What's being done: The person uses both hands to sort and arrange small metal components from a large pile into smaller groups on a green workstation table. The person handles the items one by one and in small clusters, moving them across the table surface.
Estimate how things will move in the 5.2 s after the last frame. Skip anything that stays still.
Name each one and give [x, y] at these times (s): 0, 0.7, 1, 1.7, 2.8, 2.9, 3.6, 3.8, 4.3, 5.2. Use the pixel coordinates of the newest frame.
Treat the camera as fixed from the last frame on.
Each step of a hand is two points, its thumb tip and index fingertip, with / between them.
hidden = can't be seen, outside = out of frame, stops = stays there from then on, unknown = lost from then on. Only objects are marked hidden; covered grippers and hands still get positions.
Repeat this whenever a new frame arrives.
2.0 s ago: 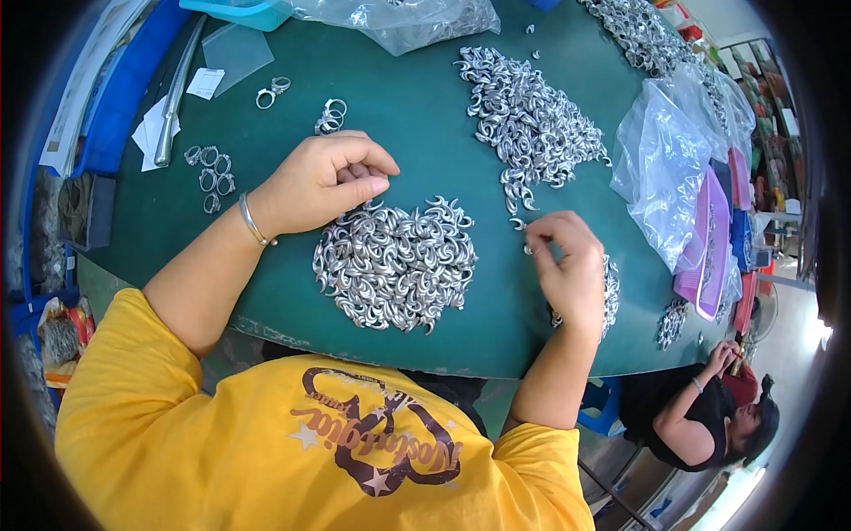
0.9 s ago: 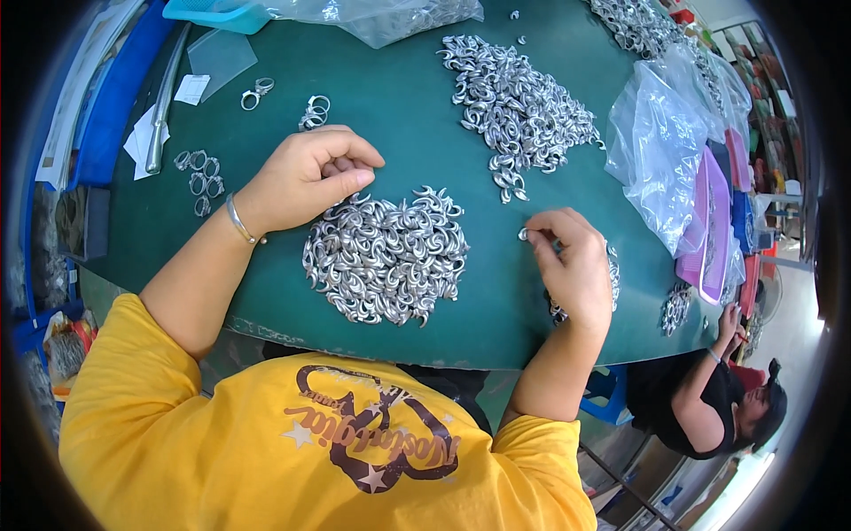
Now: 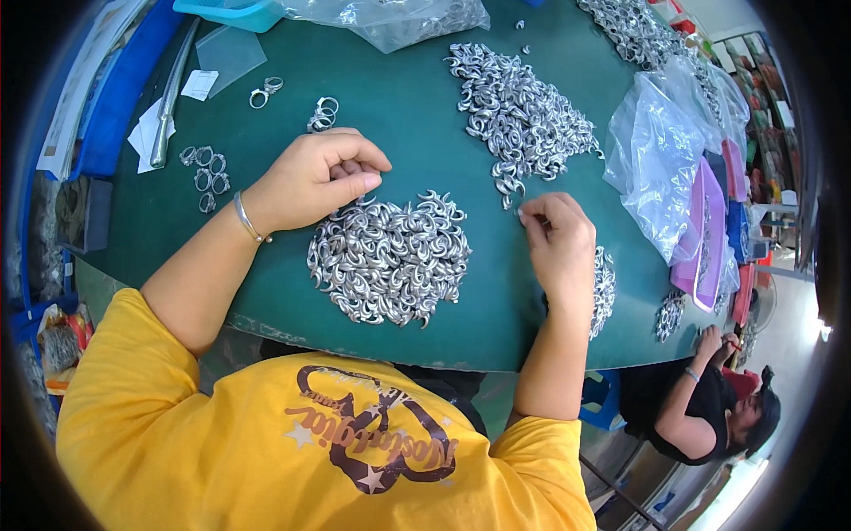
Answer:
small curved silver metal piece: [520, 212] [518, 222] [502, 227] [500, 217] hidden hidden hidden hidden hidden hidden
small curved silver metal piece: hidden hidden hidden hidden [508, 225] [508, 225] [508, 225] [511, 195] [495, 217] hidden
right hand: [529, 217]/[529, 207] [524, 226]/[527, 220] [506, 232]/[511, 224] [500, 223]/[506, 218] [529, 224]/[530, 216] [522, 225]/[524, 218] [543, 205]/[534, 187] [522, 204]/[523, 192] [534, 220]/[532, 209] [547, 209]/[547, 200]

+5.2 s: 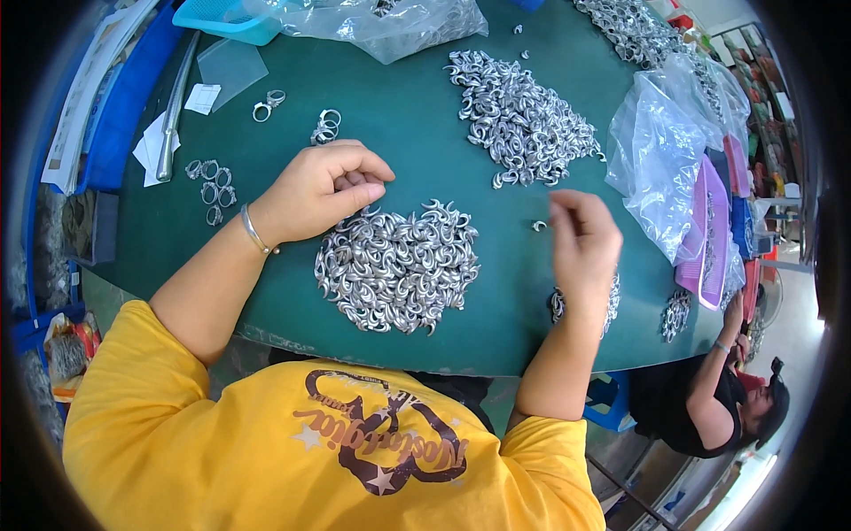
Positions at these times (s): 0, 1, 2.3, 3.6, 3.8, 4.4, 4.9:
small curved silver metal piece: [539, 226] [539, 226] [517, 214] [497, 206] [437, 247] hidden hidden
right hand: [545, 213]/[546, 204] [557, 215]/[557, 207] [534, 209]/[531, 200] [504, 209]/[508, 202] [459, 241]/[459, 228] [517, 212]/[523, 204] [492, 212]/[495, 206]

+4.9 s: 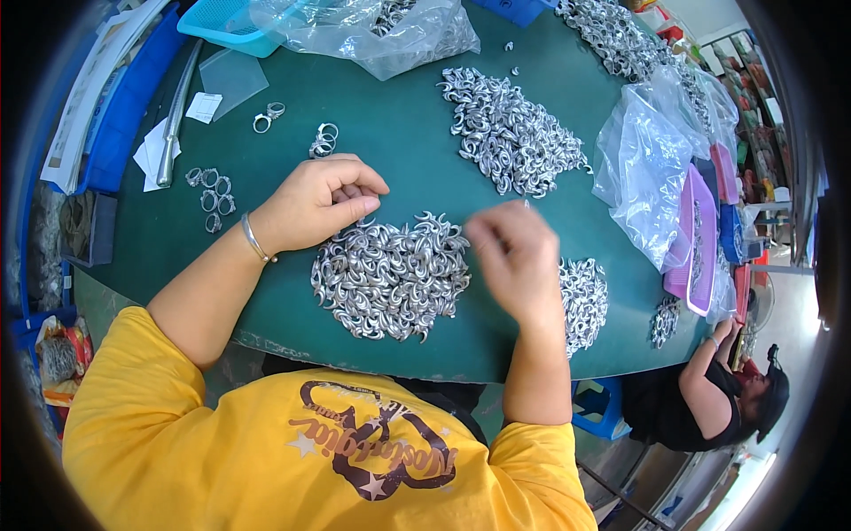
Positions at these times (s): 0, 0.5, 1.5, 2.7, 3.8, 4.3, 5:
small curved silver metal piece: hidden hidden hidden [498, 225] [521, 237] hidden hidden
right hand: [485, 225]/[489, 219] [524, 222]/[522, 217] [504, 237]/[508, 226] [504, 233]/[506, 225] [530, 241]/[532, 233] [578, 250]/[577, 244] [552, 226]/[551, 218]

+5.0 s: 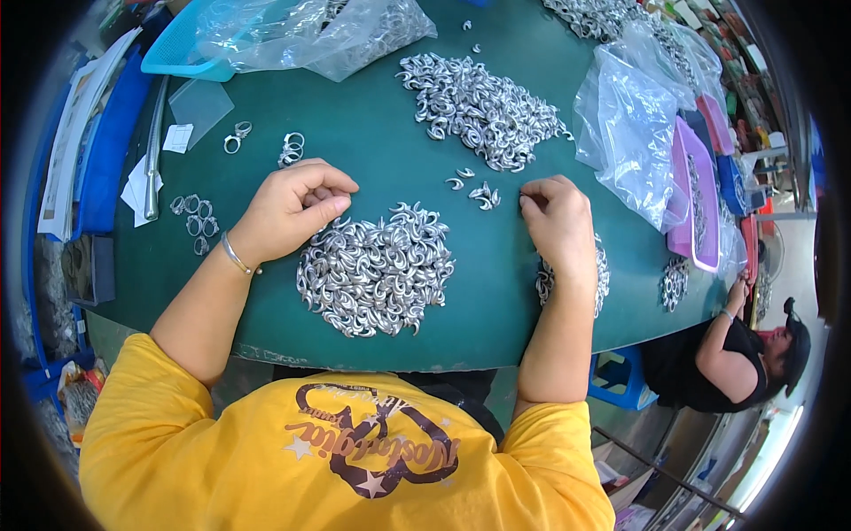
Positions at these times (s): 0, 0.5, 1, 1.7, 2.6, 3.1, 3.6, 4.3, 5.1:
small curved silver metal piece: [521, 196] [544, 207] hidden hidden hidden hidden hidden hidden hidden
small curved silver metal piece: hidden hidden [486, 206] [486, 206] [486, 206] [496, 219] [499, 211] [490, 224] hidden
right hand: [536, 198]/[534, 190] [554, 210]/[555, 204] [507, 202]/[505, 194] [529, 190]/[529, 184] [575, 226]/[576, 223] [506, 214]/[505, 207] [516, 213]/[511, 205] [495, 232]/[501, 222] [481, 200]/[481, 193]

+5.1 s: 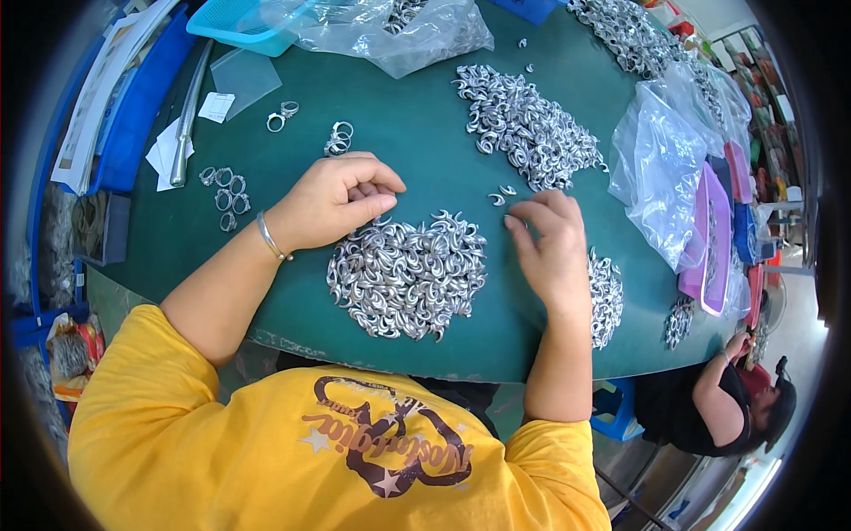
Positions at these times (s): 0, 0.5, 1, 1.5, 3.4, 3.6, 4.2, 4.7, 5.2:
small curved silver metal piece: [496, 199] [496, 199] [496, 199] [496, 199] [496, 199] [496, 199] [496, 199] [495, 228] [518, 233]
small curved silver metal piece: hidden hidden hidden hidden [503, 194] [512, 210] hidden hidden hidden
right hand: [518, 218]/[518, 212] [568, 230]/[570, 225] [527, 233]/[529, 222] [536, 230]/[541, 224] [518, 197]/[517, 192] [523, 205]/[525, 203] [599, 249]/[600, 244] [508, 230]/[510, 220] [543, 230]/[545, 225]

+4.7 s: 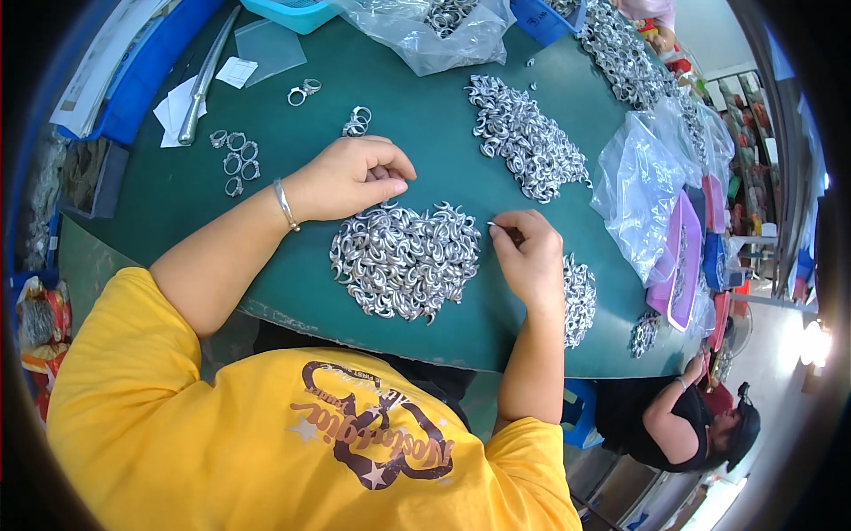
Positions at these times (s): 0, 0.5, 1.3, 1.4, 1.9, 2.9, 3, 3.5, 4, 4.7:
right hand: [498, 230]/[501, 221] [529, 234]/[532, 229] [489, 166]/[478, 148] [519, 203]/[504, 189] [540, 234]/[540, 226] [535, 226]/[534, 219] [535, 234]/[535, 227] [542, 232]/[545, 228] [518, 221]/[514, 211] [519, 228]/[516, 222]

